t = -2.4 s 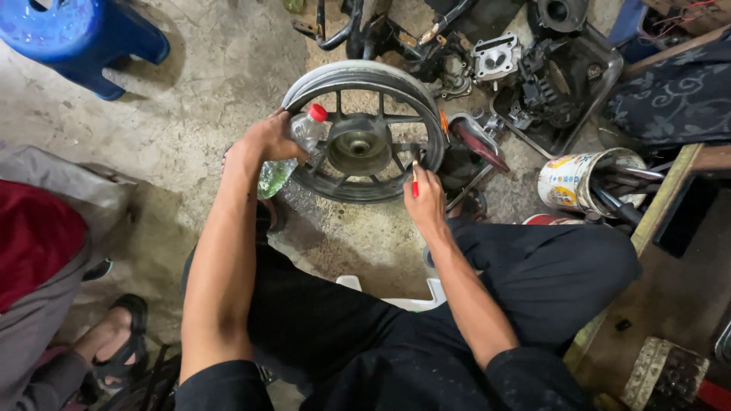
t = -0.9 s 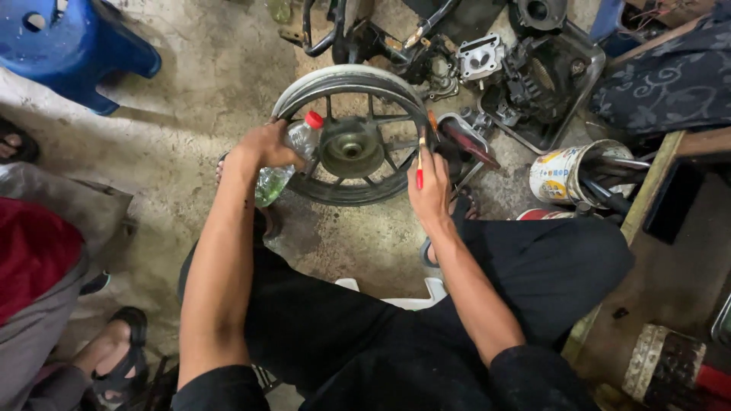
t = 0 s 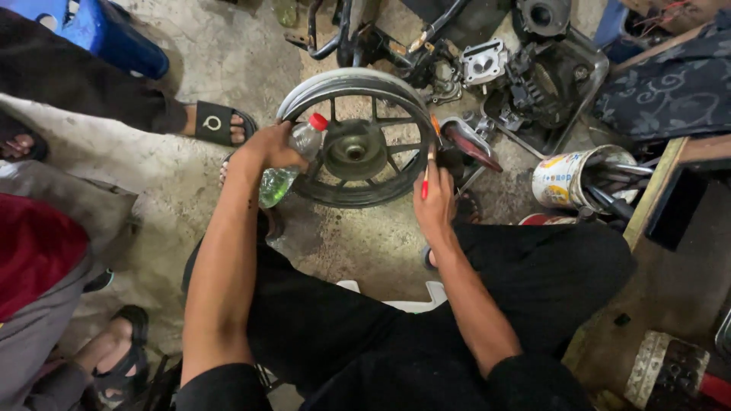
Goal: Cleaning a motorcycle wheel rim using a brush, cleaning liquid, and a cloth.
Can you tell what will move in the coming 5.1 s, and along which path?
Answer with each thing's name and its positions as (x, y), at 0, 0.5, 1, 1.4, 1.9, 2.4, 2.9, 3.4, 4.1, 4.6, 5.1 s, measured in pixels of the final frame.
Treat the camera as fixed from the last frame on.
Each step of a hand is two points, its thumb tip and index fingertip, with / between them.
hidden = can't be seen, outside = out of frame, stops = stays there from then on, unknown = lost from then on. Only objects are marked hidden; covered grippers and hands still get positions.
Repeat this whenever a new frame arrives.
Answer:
small brush with red-tipped wooden handle: (428, 169) (430, 166) (430, 175) (415, 156) (417, 149) (432, 182) (409, 158) (424, 168) (428, 180) (426, 180) (419, 193)
right hand: (421, 175)/(429, 161) (421, 177)/(429, 161) (419, 186)/(428, 169) (402, 167)/(412, 145) (404, 159)/(413, 138) (424, 194)/(431, 175) (400, 163)/(403, 144) (417, 178)/(423, 160) (419, 193)/(429, 174) (413, 192)/(426, 171) (411, 198)/(419, 182)

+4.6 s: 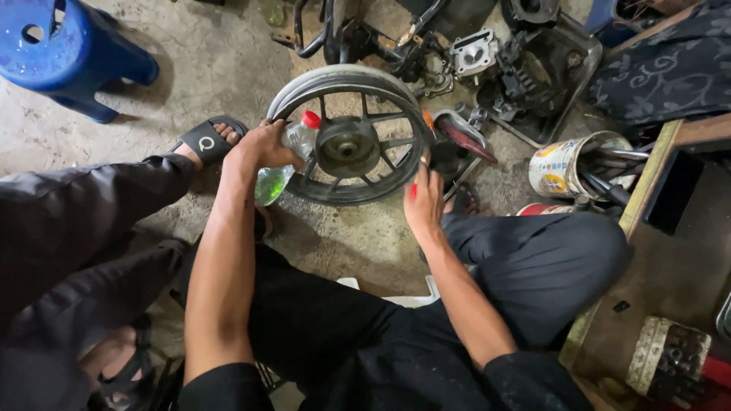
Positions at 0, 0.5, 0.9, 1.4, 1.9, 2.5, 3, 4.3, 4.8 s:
small brush with red-tipped wooden handle: (419, 171) (413, 185) (415, 163) (403, 197) (418, 188) (425, 163) (402, 198) (317, 193) (351, 204)
right hand: (407, 184)/(418, 163) (405, 191)/(413, 174) (408, 169)/(413, 151) (395, 201)/(399, 193) (409, 195)/(414, 182) (418, 172)/(421, 160) (396, 200)/(401, 193) (316, 200)/(310, 192) (347, 209)/(347, 203)

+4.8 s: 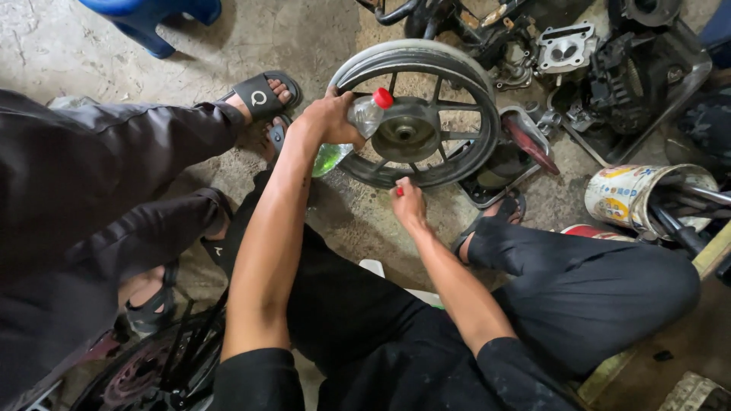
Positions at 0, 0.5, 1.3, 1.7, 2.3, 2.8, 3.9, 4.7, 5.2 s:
clear plastic bottle with red cap and green liquid: (352, 130) (353, 128) (355, 125) (356, 118) (369, 106) (376, 97) (368, 92) (372, 103) (374, 104)
small brush with red-tipped wooden handle: (399, 187) (387, 180) (414, 194) (452, 182) (493, 174) (528, 176) (474, 152) (455, 130) (455, 127)
left hand: (359, 151)/(351, 107) (363, 150)/(352, 105) (365, 149)/(356, 100) (371, 139)/(360, 88) (386, 122)/(387, 58) (378, 115)/(396, 72) (387, 111)/(373, 50) (386, 122)/(374, 67) (387, 126)/(377, 74)
right hand: (394, 191)/(395, 185) (383, 182)/(381, 174) (412, 202)/(417, 186) (445, 186)/(447, 176) (485, 180)/(489, 166) (520, 186)/(522, 173) (463, 160)/(471, 143) (447, 136)/(449, 122) (445, 130)/(447, 118)

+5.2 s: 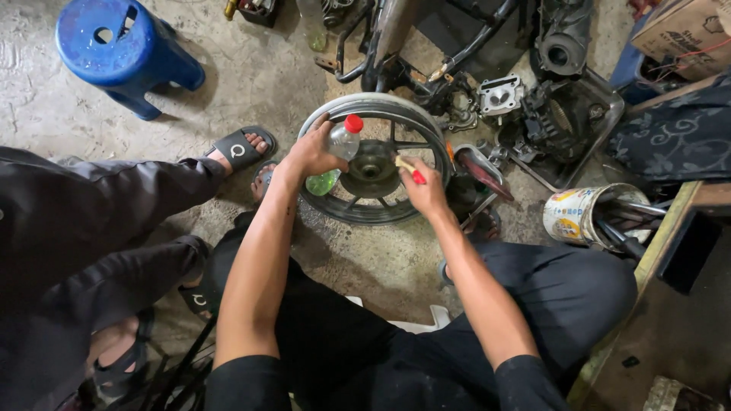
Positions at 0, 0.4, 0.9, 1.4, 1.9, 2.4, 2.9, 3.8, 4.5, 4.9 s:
clear plastic bottle with red cap and green liquid: (336, 153) (337, 158) (332, 160) (335, 161) (335, 161) (338, 162) (337, 159) (382, 157) (513, 182) (521, 174)
small brush with red-tipped wooden handle: (408, 168) (393, 159) (451, 168) (433, 190) (370, 183) (364, 185) (370, 185) (549, 195) (719, 192) outside
left hand: (348, 171)/(337, 128) (347, 171)/(335, 134) (344, 175)/(331, 137) (346, 175)/(332, 137) (345, 175)/(336, 137) (347, 175)/(338, 140) (348, 172)/(339, 135) (391, 183)/(383, 136) (523, 209)/(512, 158) (527, 197)/(520, 156)
right hand: (399, 170)/(400, 161) (386, 166)/(385, 157) (432, 179)/(429, 173) (414, 207)/(415, 204) (373, 197)/(373, 190) (375, 200)/(374, 190) (370, 204)/(368, 195) (488, 174)/(484, 177) (591, 196)/(588, 173) (559, 220)/(561, 212)

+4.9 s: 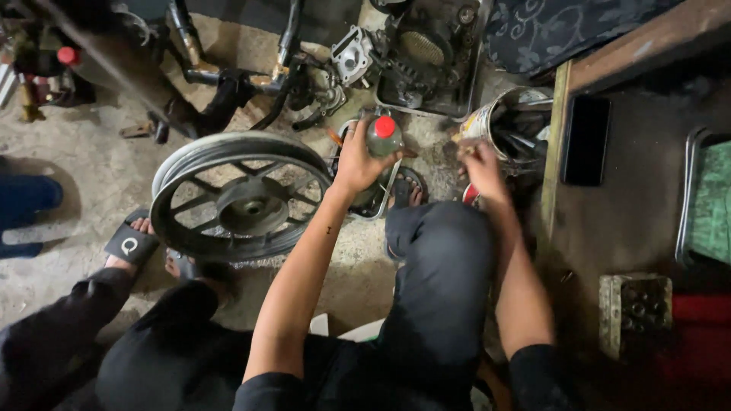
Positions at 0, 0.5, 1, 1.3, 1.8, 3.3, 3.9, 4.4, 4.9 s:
clear plastic bottle with red cap and green liquid: (384, 137) (417, 118) (428, 133) (432, 138) (418, 123) stops
small brush with red-tipped wooden handle: (466, 148) (451, 76) (458, 20) (448, 43) (400, 9) hidden hidden hidden hidden
dark grey cloth: hidden hidden hidden hidden hidden (386, 164) (316, 148) (304, 166) (286, 187)
left hand: (401, 156)/(376, 117) (426, 134)/(414, 97) (432, 148)/(420, 116) (430, 163)/(422, 122) (462, 116)/(429, 114) (256, 234)/(241, 222) (278, 214)/(265, 188) (254, 210)/(252, 202) (227, 200)/(239, 184)
right hand: (461, 151)/(462, 142) (451, 166)/(450, 159) (458, 136)/(459, 129) (452, 142)/(459, 136) (447, 157)/(446, 157) (378, 154)/(382, 147) (329, 156)/(312, 144) (311, 151)/(290, 162) (290, 206)/(270, 182)

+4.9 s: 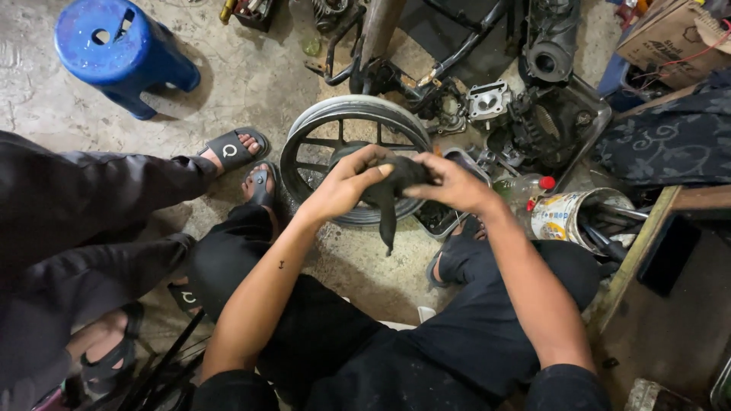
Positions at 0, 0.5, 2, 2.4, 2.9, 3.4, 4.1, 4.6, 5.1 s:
dark grey cloth: (395, 183) (395, 176) (386, 154) (387, 166) (404, 139) (407, 154) (404, 151) (403, 140) (408, 153)
left hand: (384, 166)/(396, 159) (357, 187)/(351, 168) (340, 127)/(328, 110) (338, 124)/(325, 106) (330, 135)/(329, 110) (330, 144)/(342, 135) (336, 162)/(338, 140) (329, 153)/(331, 140) (339, 129)/(332, 114)
right hand: (410, 199)/(403, 171) (430, 161)/(426, 156) (456, 169)/(457, 141) (439, 177)/(431, 166) (491, 126)/(489, 113) (466, 148)/(477, 114) (470, 159)/(464, 134) (477, 146)/(468, 131) (479, 126)/(486, 105)

